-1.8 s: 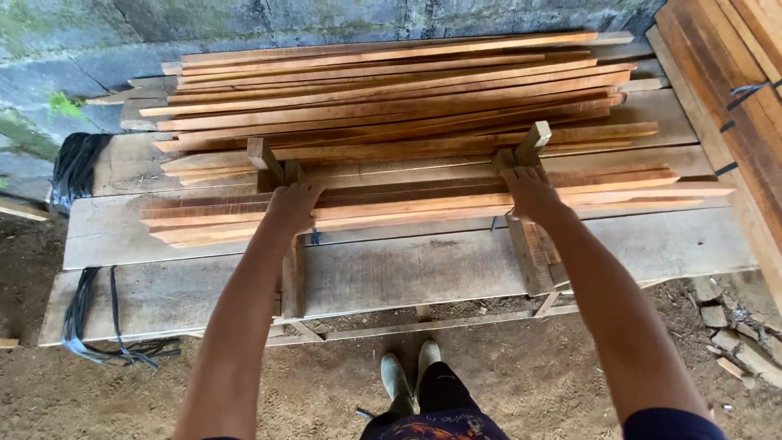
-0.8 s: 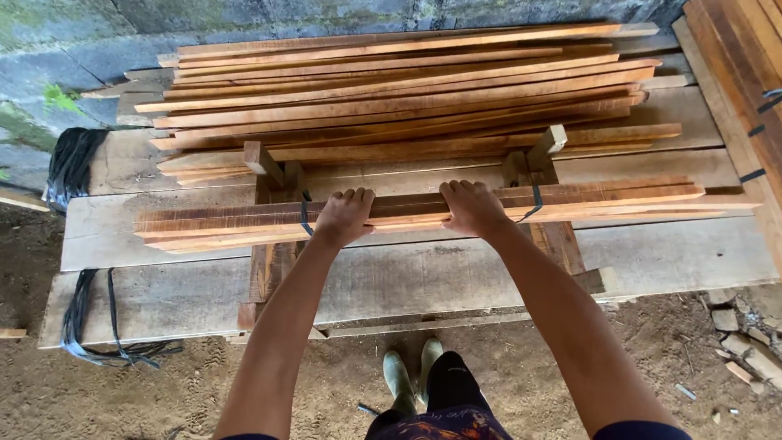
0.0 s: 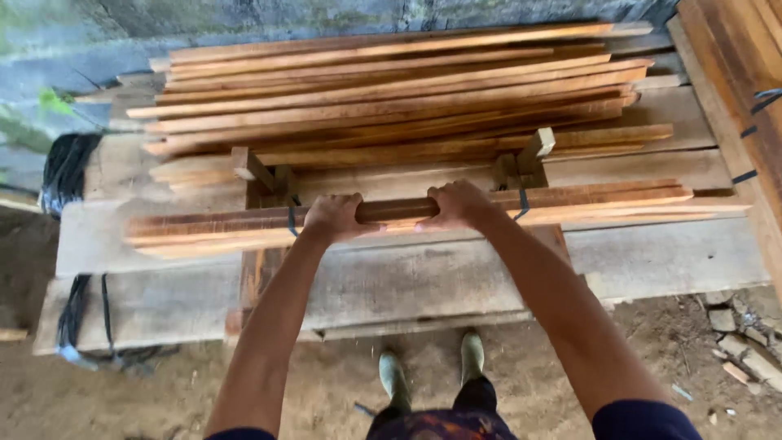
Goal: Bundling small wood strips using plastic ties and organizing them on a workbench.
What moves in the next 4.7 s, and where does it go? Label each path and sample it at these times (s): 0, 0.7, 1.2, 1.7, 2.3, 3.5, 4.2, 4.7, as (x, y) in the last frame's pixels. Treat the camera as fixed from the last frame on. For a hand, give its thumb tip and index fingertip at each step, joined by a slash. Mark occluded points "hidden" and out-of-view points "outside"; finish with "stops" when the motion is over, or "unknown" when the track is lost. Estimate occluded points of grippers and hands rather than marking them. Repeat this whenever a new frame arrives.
left hand: (379, 231)/(353, 210) (415, 228)/(401, 197) (440, 216)/(420, 191) (515, 216)/(498, 186) (510, 207)/(496, 180) (511, 209)/(499, 178) (381, 235)/(354, 210) (385, 231)/(359, 210)
right hand: (416, 230)/(435, 206) (421, 222)/(434, 194) (556, 211)/(567, 189) (571, 207)/(582, 184) (577, 201)/(565, 171) (575, 178)/(588, 184) (436, 232)/(449, 202) (410, 230)/(427, 204)

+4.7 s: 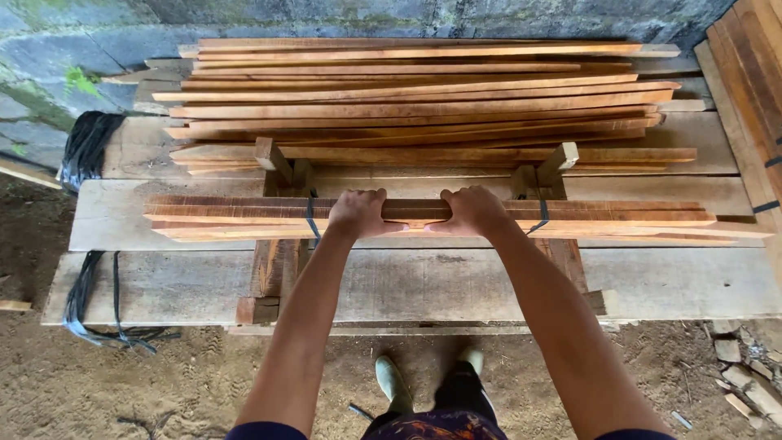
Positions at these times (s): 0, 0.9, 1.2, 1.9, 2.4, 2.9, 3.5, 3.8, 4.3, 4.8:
bundle of wood strips tied with black plastic ties: (440, 215) (436, 209) (435, 209) (425, 214) (404, 214) (407, 212) (424, 217) (425, 214) (428, 213) (423, 226)
left hand: (403, 229)/(378, 206) (401, 224)/(380, 194) (387, 225)/(377, 198) (236, 234)/(225, 199) (229, 231)/(220, 201) (145, 201)/(178, 197) (194, 202)/(209, 204) (194, 203)/(209, 201) (210, 190)/(208, 204) (239, 195)/(237, 207)
right hand: (429, 229)/(448, 205) (426, 226)/(447, 200) (414, 229)/(435, 204) (288, 231)/(307, 197) (286, 230)/(300, 199) (203, 233)/(209, 189) (196, 237)/(212, 206) (197, 233)/(210, 205) (216, 230)/(228, 198) (261, 239)/(258, 197)

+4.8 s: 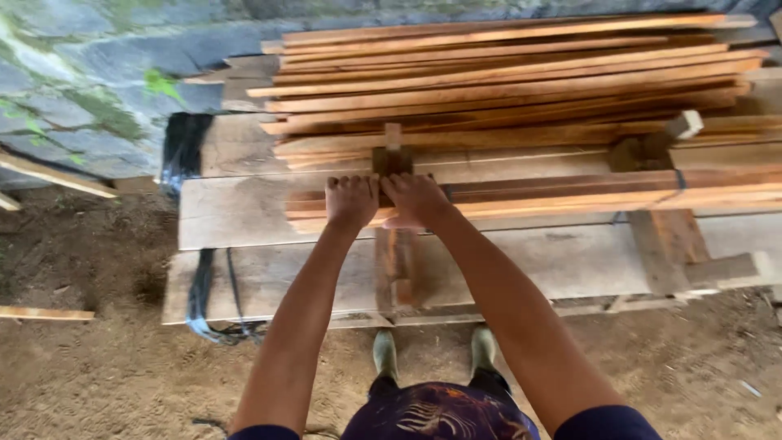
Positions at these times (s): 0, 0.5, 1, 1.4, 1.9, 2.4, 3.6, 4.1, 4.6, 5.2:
bundle of wood strips tied with black plastic ties: (574, 196) (571, 200) (572, 197) (575, 194) (574, 195) (575, 206) (562, 196) (558, 186) stops
left hand: (374, 177)/(365, 191) (478, 190)/(458, 187) (513, 216)/(486, 187) (516, 215)/(484, 190) (519, 215)/(489, 193) (514, 225)/(489, 199) (501, 194)/(490, 168) (502, 194)/(485, 164) (501, 193)/(492, 166) (512, 218)/(505, 170)
right hand: (390, 221)/(385, 180) (517, 217)/(523, 187) (600, 212)/(612, 185) (601, 210)/(610, 182) (604, 210)/(616, 186) (605, 220)/(619, 196) (584, 195)/(596, 158) (581, 190)/(594, 155) (564, 188)/(577, 159) (555, 211)/(564, 164)

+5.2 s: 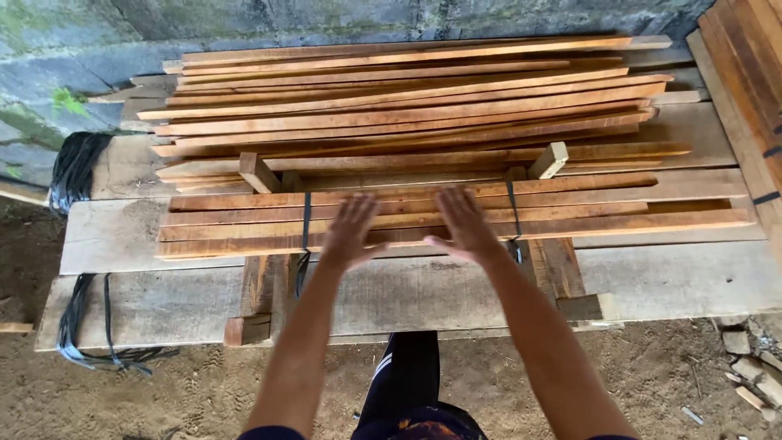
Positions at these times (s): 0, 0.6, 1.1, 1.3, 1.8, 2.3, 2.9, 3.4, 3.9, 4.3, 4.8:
bundle of wood strips tied with black plastic ties: (433, 218) (431, 222) (430, 220) (430, 194) (426, 181) (425, 178) (428, 179) (431, 176) stops
left hand: (388, 247)/(380, 199) (334, 254)/(347, 205) (320, 249)/(339, 209) (319, 212)/(322, 195) (339, 205)/(360, 164) (368, 203)/(373, 163) (356, 197)/(361, 162) (330, 204)/(325, 170) (367, 200)/(359, 160) stops
right hand: (426, 242)/(434, 194) (490, 242)/(474, 196) (503, 237)/(481, 201) (501, 204)/(503, 194) (462, 200)/(455, 158) (436, 199)/(428, 161) (455, 189)/(450, 154) (479, 195)/(487, 162) (479, 192)/(487, 162) stops

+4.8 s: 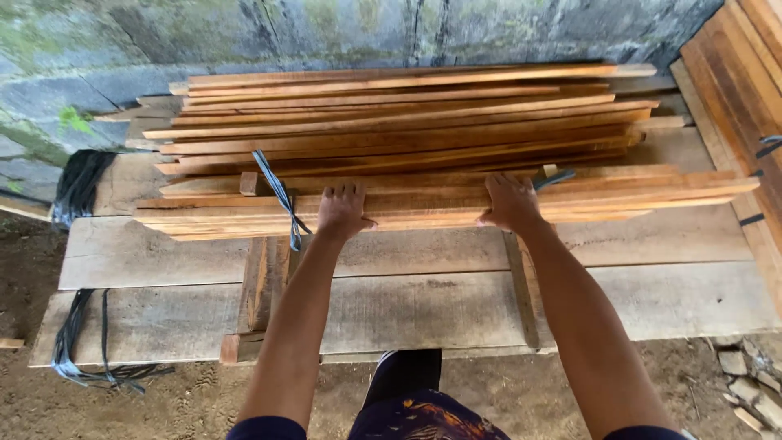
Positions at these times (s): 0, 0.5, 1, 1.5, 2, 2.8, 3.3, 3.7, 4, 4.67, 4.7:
bundle of wood strips tied with black plastic ties: (435, 205) (439, 228) (437, 258) (433, 246) (434, 232) (436, 222) (440, 223) (433, 219) (421, 219) (412, 251) (411, 255)
left hand: (369, 224)/(358, 186) (369, 250)/(361, 213) (366, 275)/(360, 242) (378, 249)/(368, 219) (378, 238)/(365, 209) (382, 235)/(365, 203) (386, 241)/(366, 203) (385, 240)/(367, 204) (384, 244)/(378, 215) (330, 257)/(329, 273) (330, 259)/(329, 275)
right hand: (482, 218)/(490, 191) (487, 245)/(497, 215) (494, 273)/(500, 240) (476, 244)/(493, 218) (469, 231)/(485, 201) (470, 224)/(484, 196) (472, 226)/(486, 196) (471, 224)/(485, 196) (458, 214)/(473, 198) (427, 223)/(453, 241) (425, 221)/(452, 242)

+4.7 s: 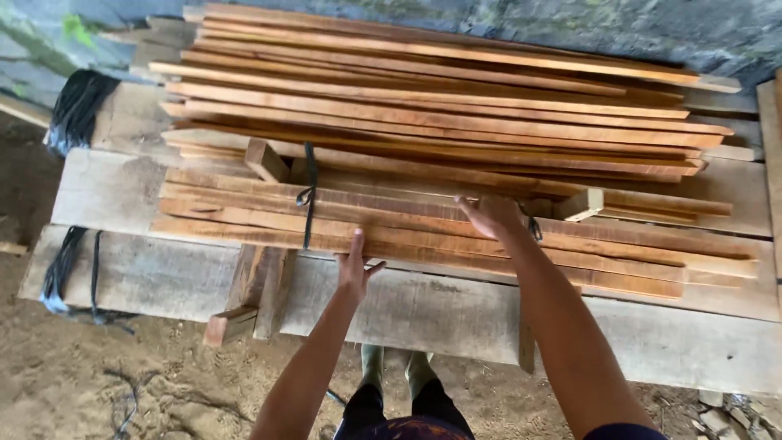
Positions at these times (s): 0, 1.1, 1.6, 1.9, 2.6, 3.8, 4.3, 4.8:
bundle of wood strips tied with black plastic ties: (440, 235) (505, 214) (735, 305) outside outside outside outside outside
left hand: (360, 226)/(353, 239) (392, 178)/(362, 170) (625, 186)/(581, 162) outside/(714, 202) outside outside outside outside
right hand: (460, 203)/(483, 227) (542, 193)/(570, 206) outside outside outside outside outside outside

